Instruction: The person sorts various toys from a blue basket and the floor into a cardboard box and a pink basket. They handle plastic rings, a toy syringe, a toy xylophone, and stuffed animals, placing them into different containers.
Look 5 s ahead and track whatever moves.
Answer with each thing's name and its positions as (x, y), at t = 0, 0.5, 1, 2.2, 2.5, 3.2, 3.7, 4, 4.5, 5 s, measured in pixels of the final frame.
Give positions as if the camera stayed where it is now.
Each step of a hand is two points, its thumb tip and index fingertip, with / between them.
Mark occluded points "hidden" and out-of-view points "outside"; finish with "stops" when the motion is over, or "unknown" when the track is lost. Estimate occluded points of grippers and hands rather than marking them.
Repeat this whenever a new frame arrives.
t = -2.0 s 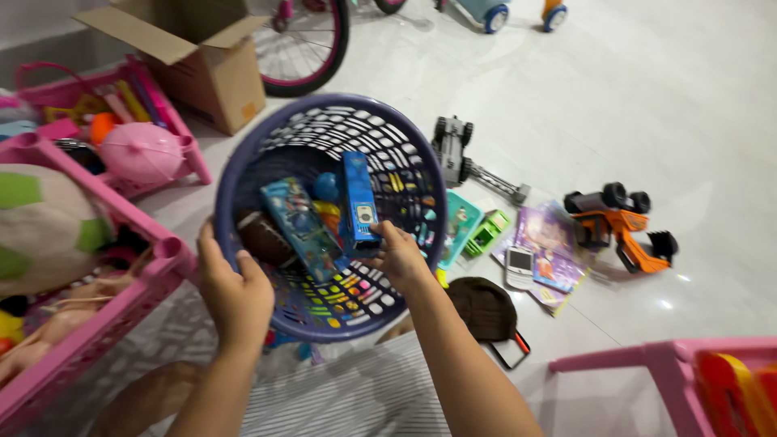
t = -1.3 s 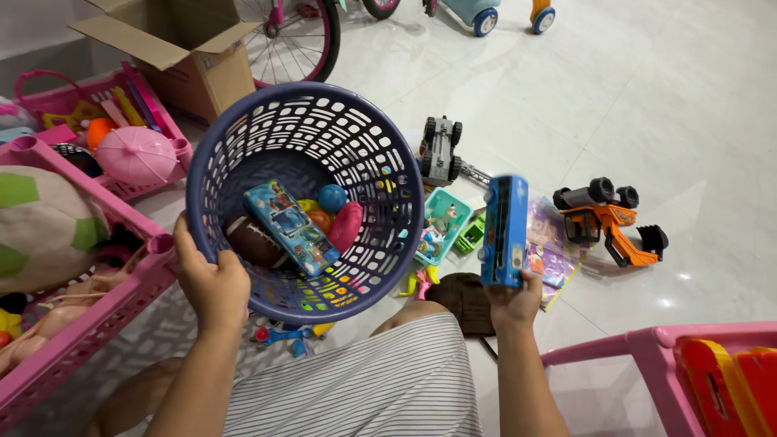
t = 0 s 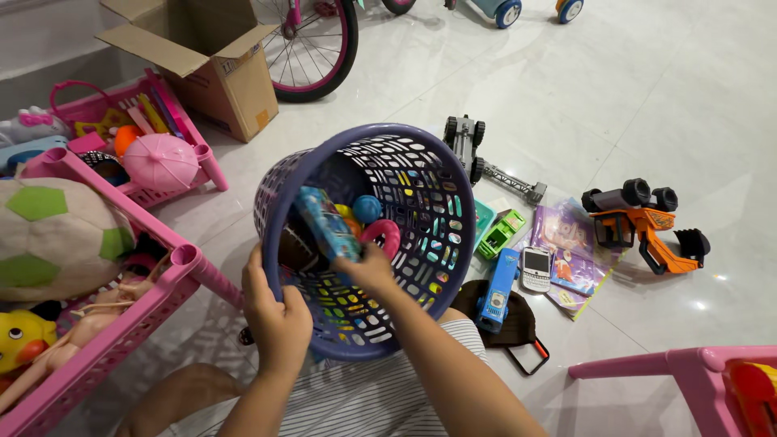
dark blue plastic basket: (367, 240) (365, 223) (367, 230) (380, 248) (376, 250) (386, 260) (388, 265) (393, 264) (393, 267) (387, 261)
blue patterned pencil case: (327, 227) (575, 264) (537, 313) (526, 313) stops
yellow and pink rings with orange ball: (367, 232) (367, 232) (367, 232) (365, 237) (363, 235) (335, 267) (339, 288) (346, 275) (347, 295) (341, 299)
left hand: (284, 288)/(265, 240) (285, 270)/(262, 222) (282, 275)/(259, 227) (294, 288)/(279, 238) (289, 292)/(275, 241) (298, 299)/(292, 243) (297, 299)/(290, 245) (294, 301)/(287, 245) (292, 297)/(286, 248) (291, 292)/(279, 241)
right hand: (335, 263)/(358, 243) (558, 301)/(560, 294) (514, 336)/(553, 343) (341, 266)/(353, 229) (342, 253)/(365, 218) (341, 270)/(371, 229) (354, 287)/(359, 255) (358, 283)/(354, 268) (368, 296)/(358, 274) (356, 303)/(335, 273)

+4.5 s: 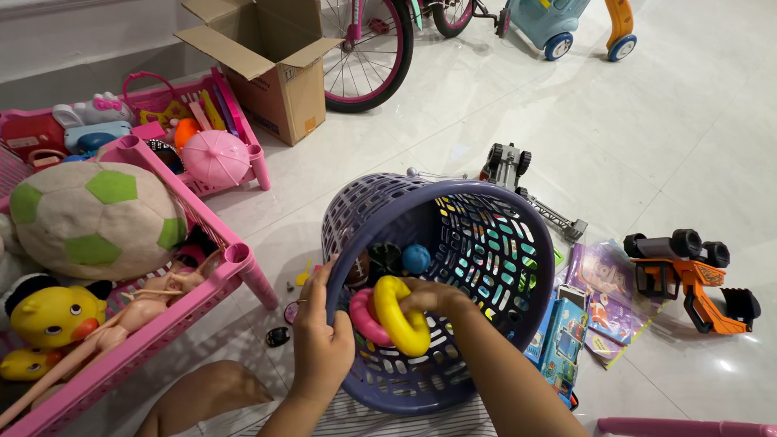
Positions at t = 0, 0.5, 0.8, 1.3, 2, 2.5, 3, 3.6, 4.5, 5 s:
dark blue plastic basket: (439, 291) (436, 286) (438, 270) (387, 201) (416, 162) (461, 154) (451, 137) stops
yellow and pink rings with orange ball: (388, 316) (388, 318) (393, 317) (519, 208) (455, 174) (465, 133) (457, 105) (451, 114) (373, 219) (371, 290)
open cardboard box: (266, 67) (266, 67) (266, 67) (266, 67) (266, 67) (266, 67) (269, 23) (299, 67) (335, 224) (396, 296)
left hand: (332, 312)/(331, 263) (331, 307)/(326, 256) (334, 288)/(322, 243) (313, 243)/(284, 203) (371, 175)/(336, 165) (403, 156)/(391, 157) (302, 92)/(298, 80) (310, 115)/(315, 113) (354, 352)/(371, 323) (340, 282)/(327, 225)
right hand: (396, 317)/(386, 292) (388, 323)/(366, 290) (396, 317)/(371, 285) (510, 206)/(516, 170) (453, 185)/(477, 150) (470, 144)/(505, 117) (459, 124)/(499, 102) (455, 129)/(488, 100) (369, 212)/(372, 195) (374, 282)/(376, 280)

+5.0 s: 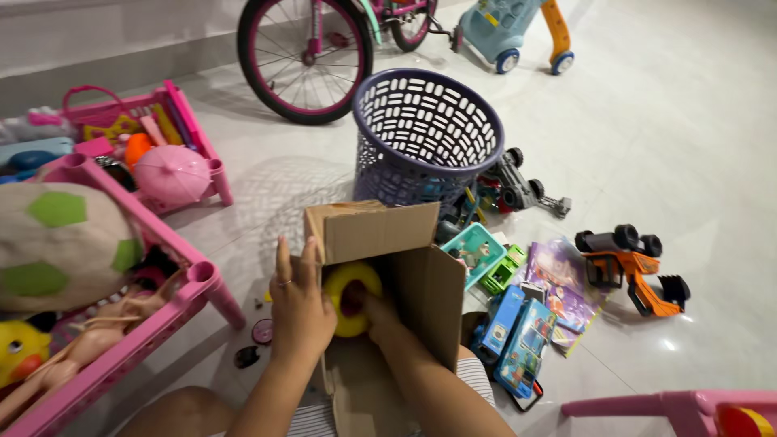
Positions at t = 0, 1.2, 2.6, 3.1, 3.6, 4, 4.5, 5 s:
dark blue plastic basket: (425, 140) (421, 151) (447, 214) (448, 214) (445, 202) (454, 212) (471, 228) (430, 166)
yellow and pink rings with orange ball: (352, 299) (316, 256) stops
open cardboard box: (386, 310) (324, 264) (320, 239) (323, 241) (321, 242) (321, 235) (322, 225) (282, 214)
small blue ball: (402, 248) (402, 248) (414, 228) (409, 245) (422, 203) (435, 215) (449, 227) (442, 199)
left hand: (323, 293)/(308, 237) (259, 265)/(228, 225) (259, 265)/(236, 227) (260, 266)/(236, 228) (262, 267)/(240, 229) (266, 272)/(243, 232) (266, 266)/(238, 227) (228, 226)/(197, 188)
right hand: (354, 290)/(356, 288) (390, 195)/(407, 205) (409, 235)/(409, 220) (401, 252)/(390, 238) (421, 190)/(417, 187) (418, 217)/(426, 213) (423, 228)/(428, 222) (419, 171)/(429, 172)

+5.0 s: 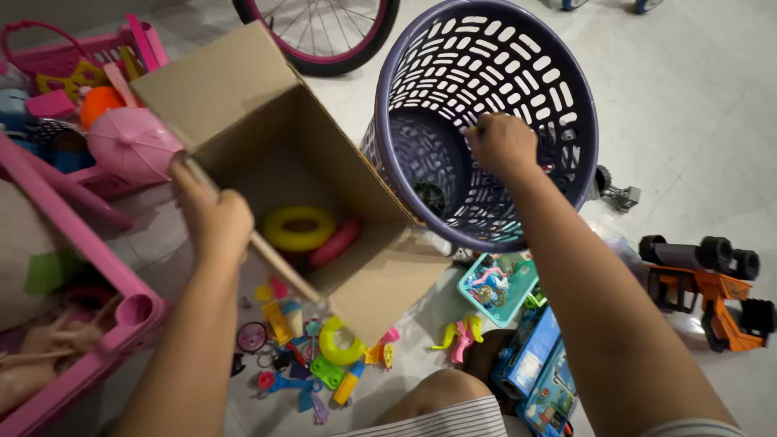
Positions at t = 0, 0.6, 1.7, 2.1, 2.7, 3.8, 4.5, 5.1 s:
dark blue plastic basket: (483, 127) (444, 142) stops
open cardboard box: (291, 188) (311, 186) (287, 176) stops
small blue ball: (489, 167) (491, 87) (282, 178) stops
yellow and blue toy syringe: (348, 384) (348, 384) (364, 371) (370, 367) (334, 310) (335, 313) stops
left hand: (226, 195)/(185, 145) (232, 188)/(195, 143) (351, 376)/(342, 355) (362, 377)/(362, 366) (321, 332)/(320, 307) (326, 327)/(337, 315) (325, 329)/(325, 310) (326, 328)/(320, 311)
right hand: (467, 132)/(479, 133) (522, 40)/(494, 52) (380, 322)/(383, 321) (380, 323)/(381, 316) (350, 301)/(345, 300) (342, 313)/(336, 303) (334, 320)/(328, 309) (342, 311)/(341, 307)

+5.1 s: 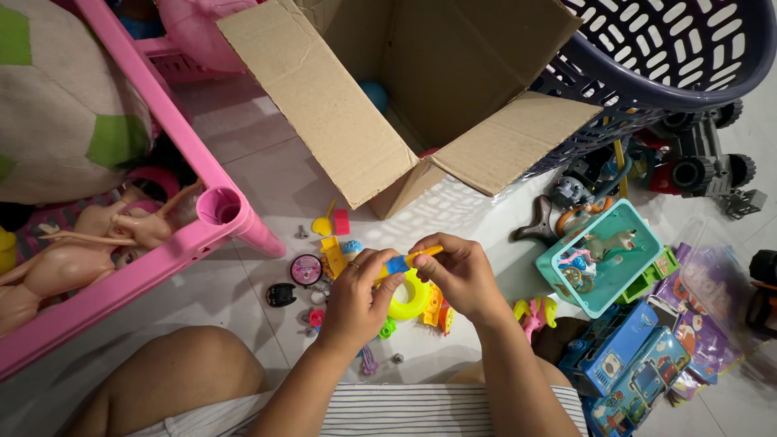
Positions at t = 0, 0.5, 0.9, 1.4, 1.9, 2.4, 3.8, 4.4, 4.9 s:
open cardboard box: (410, 87) (410, 87) (410, 87) (410, 87) (403, 58) (444, 160) (442, 121) (412, 82) (410, 91)
yellow and blue toy syringe: (401, 263) (396, 252) (382, 254) (374, 261) (358, 260) (384, 271) (554, 311) (419, 304) (414, 304)
lime green plastic ring: (408, 295) (408, 295) (396, 291) (565, 201) (425, 122) (413, 224) (406, 137) stops
left hand: (400, 271)/(395, 253) (391, 265)/(389, 251) (386, 263)/(379, 244) (393, 269)/(384, 249) (389, 263)/(379, 241) (407, 278)/(393, 247) (435, 254)/(410, 218) (423, 172)/(394, 150) (314, 281)/(277, 260)
right hand: (416, 258)/(411, 254) (409, 249)/(401, 247) (400, 284)/(403, 261) (585, 198)/(588, 160) (433, 116)/(466, 100) (416, 255)/(440, 213) (552, 303)/(557, 288) (406, 267)/(412, 270) (401, 274)/(420, 270)

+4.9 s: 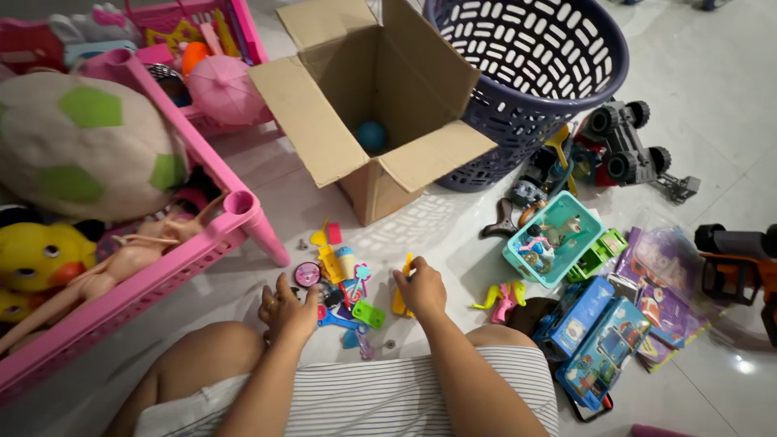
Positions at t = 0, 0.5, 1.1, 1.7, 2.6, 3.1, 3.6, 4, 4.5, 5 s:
yellow and blue toy syringe: (403, 288) (398, 287) (419, 276) (419, 276) (419, 276) (419, 276) (419, 276) (419, 276) (419, 276) (442, 260)
pile of small colorful toys: (338, 291) (357, 294) (360, 285) (395, 281) (408, 284) (409, 274) (406, 269) (417, 268) (413, 262) (422, 274)
left hand: (319, 288)/(286, 274) (351, 279)/(332, 267) (353, 248)/(347, 231) (352, 248)/(354, 242) (334, 265)/(337, 253) (372, 275)/(380, 253) (377, 257)/(381, 230) (392, 252)/(396, 235) (374, 304)/(379, 231) (405, 323)/(409, 237)
right hand: (395, 274)/(411, 270) (391, 275)/(407, 264) (356, 367)/(324, 333) (375, 300)/(372, 282) (340, 337)/(323, 320) (359, 338)/(354, 324) (376, 330)/(368, 321) (397, 344)/(384, 342) (403, 319)/(402, 306) (446, 324)/(460, 278)

